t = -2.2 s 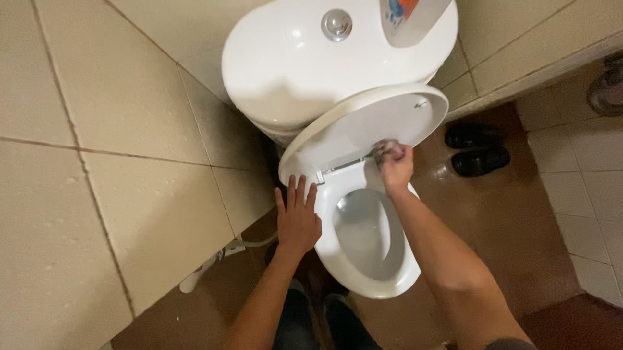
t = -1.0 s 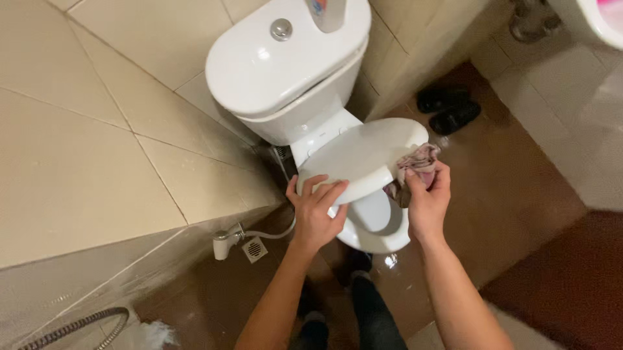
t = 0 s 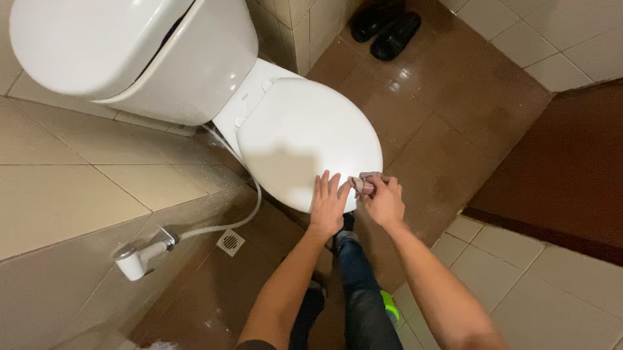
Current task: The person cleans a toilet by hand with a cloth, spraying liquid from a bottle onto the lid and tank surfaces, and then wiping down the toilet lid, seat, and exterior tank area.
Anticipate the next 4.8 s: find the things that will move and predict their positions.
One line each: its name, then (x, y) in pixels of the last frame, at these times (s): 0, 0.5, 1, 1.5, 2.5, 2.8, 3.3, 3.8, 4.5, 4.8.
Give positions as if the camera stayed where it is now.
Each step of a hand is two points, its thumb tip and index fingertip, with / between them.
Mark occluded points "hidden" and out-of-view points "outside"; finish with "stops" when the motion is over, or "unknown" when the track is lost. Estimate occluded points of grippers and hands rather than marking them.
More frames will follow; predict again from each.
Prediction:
pink-grey plaid cloth: (365, 184) (348, 175) (286, 158) hidden outside outside outside stops
spray bottle with orange label: outside outside outside outside outside outside outside (146, 28) (171, 9) (156, 14)
white toilet seat lid: (308, 144) (304, 142) (277, 134) stops
left hand: (335, 211)/(347, 182) (335, 197)/(328, 169) (288, 180)/(283, 163) outside outside outside outside outside outside outside
right hand: (364, 197)/(367, 180) (349, 187)/(353, 170) (300, 181)/(306, 149) outside outside outside outside outside outside outside

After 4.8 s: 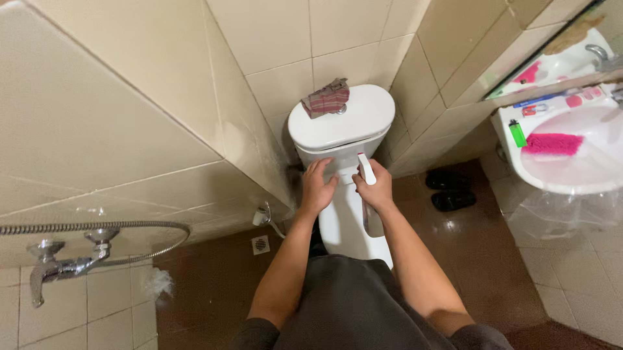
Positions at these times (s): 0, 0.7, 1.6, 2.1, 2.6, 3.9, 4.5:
spray bottle with orange label: (370, 194) (360, 193) (361, 195) (374, 196) (386, 212) (372, 236) (342, 251)
left hand: (336, 177)/(331, 159) (334, 179)/(325, 160) (335, 186)/(326, 163) (334, 186)/(327, 165) (335, 195)/(331, 172) (336, 233)/(329, 210) (305, 244)/(298, 221)
right hand: (354, 175)/(358, 170) (346, 184)/(347, 174) (345, 191)/(346, 179) (362, 183)/(366, 174) (375, 196)/(378, 187) (362, 237)/(364, 230) (325, 249)/(328, 237)

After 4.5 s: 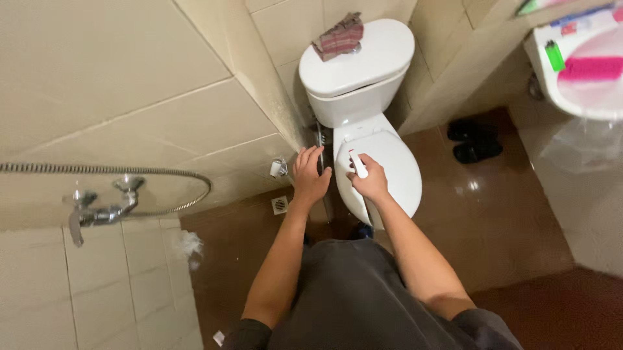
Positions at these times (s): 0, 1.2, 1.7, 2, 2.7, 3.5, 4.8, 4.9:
spray bottle with orange label: (365, 188) (344, 261) (346, 288) (342, 289) (328, 270) (332, 270) (342, 284) (338, 280)
left hand: (328, 169)/(321, 147) (324, 228)/(332, 208) (330, 248)/(340, 230) (329, 249)/(338, 230) (314, 233)/(318, 212) (318, 231)/(326, 211) stops
right hand: (349, 173)/(352, 162) (346, 237)/(357, 234) (347, 264)/(359, 263) (341, 265)/(351, 260) (324, 249)/(332, 243) (328, 249)/(344, 246) (342, 259)/(351, 256) (338, 256)/(345, 253)

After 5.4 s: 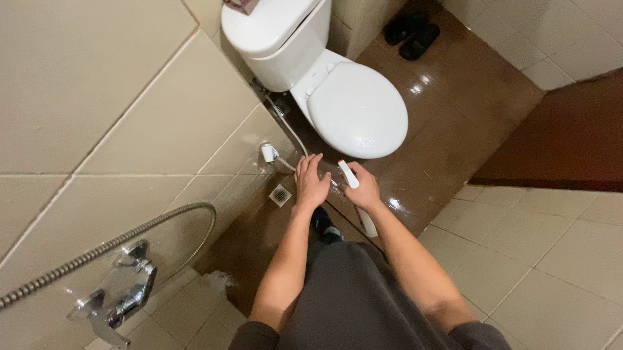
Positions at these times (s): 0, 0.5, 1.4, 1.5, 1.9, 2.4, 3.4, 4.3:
pink-grey plaid cloth: (241, 5) (241, 5) (241, 5) (241, 5) (241, 5) (241, 5) (241, 5) outside
spray bottle with orange label: (359, 198) (364, 190) (385, 147) (388, 134) (406, 63) (410, 14) outside outside
left hand: (328, 174)/(320, 154) (329, 174)/(319, 154) (337, 139)/(325, 120) (338, 129)/(325, 111) (341, 92)/(323, 76) (336, 67)/(317, 51) outside outside
right hand: (341, 185)/(343, 168) (349, 176)/(352, 165) (363, 135)/(364, 126) (364, 123)/(366, 118) (365, 78)/(365, 68) (367, 38)/(366, 29) outside outside

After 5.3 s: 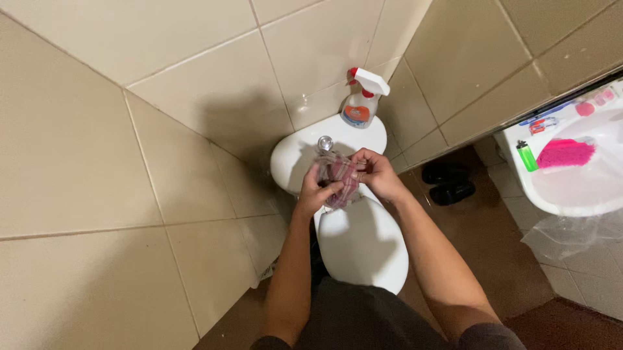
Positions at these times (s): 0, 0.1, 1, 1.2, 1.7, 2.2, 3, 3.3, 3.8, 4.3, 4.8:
pink-grey plaid cloth: (340, 179) (346, 174) (331, 157) (339, 151) (317, 164) (287, 146) (371, 133) (369, 135) (329, 134) (300, 132) (272, 145)
left hand: (343, 180)/(326, 154) (346, 178)/(335, 159) (308, 186)/(292, 164) (305, 188)/(291, 166) (307, 185)/(289, 167) (284, 173)/(277, 162) (325, 155)/(313, 133) (324, 155)/(310, 132) (314, 153)/(307, 136) (326, 142)/(318, 122) (306, 157)/(292, 140)
right hand: (354, 174)/(354, 163) (361, 172)/(361, 161) (318, 189)/(323, 151) (327, 181)/(330, 144) (325, 187)/(309, 163) (287, 175)/(277, 158) (350, 145)/(364, 122) (348, 147)/(363, 125) (318, 147)/(325, 119) (336, 162)/(336, 136) (334, 161)/(333, 132)

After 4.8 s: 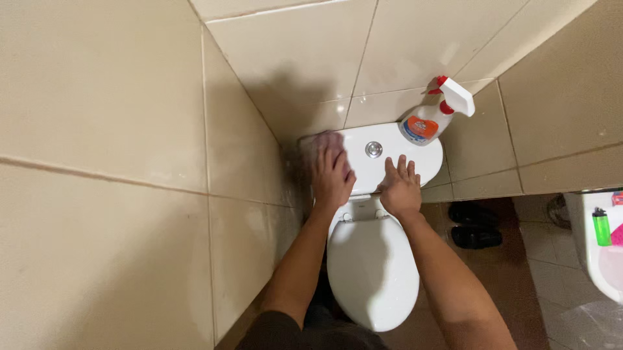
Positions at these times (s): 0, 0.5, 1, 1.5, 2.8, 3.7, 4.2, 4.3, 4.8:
pink-grey plaid cloth: (322, 152) (310, 153) (354, 164) (337, 171) (397, 181) (352, 195) (419, 189) (420, 193) (410, 196)
left hand: (353, 176)/(345, 153) (335, 159)/(317, 143) (369, 185)/(365, 155) (331, 194)/(326, 182) (373, 195)/(364, 167) (336, 207)/(336, 192) (378, 211)/(380, 178) stops
right hand: (379, 189)/(388, 160) (383, 185)/(392, 158) (383, 187)/(394, 159) (336, 207)/(332, 177) (376, 194)/(395, 176) (343, 217)/(347, 193) (403, 191)/(429, 183) (419, 195)/(431, 187) (411, 202)/(409, 193)

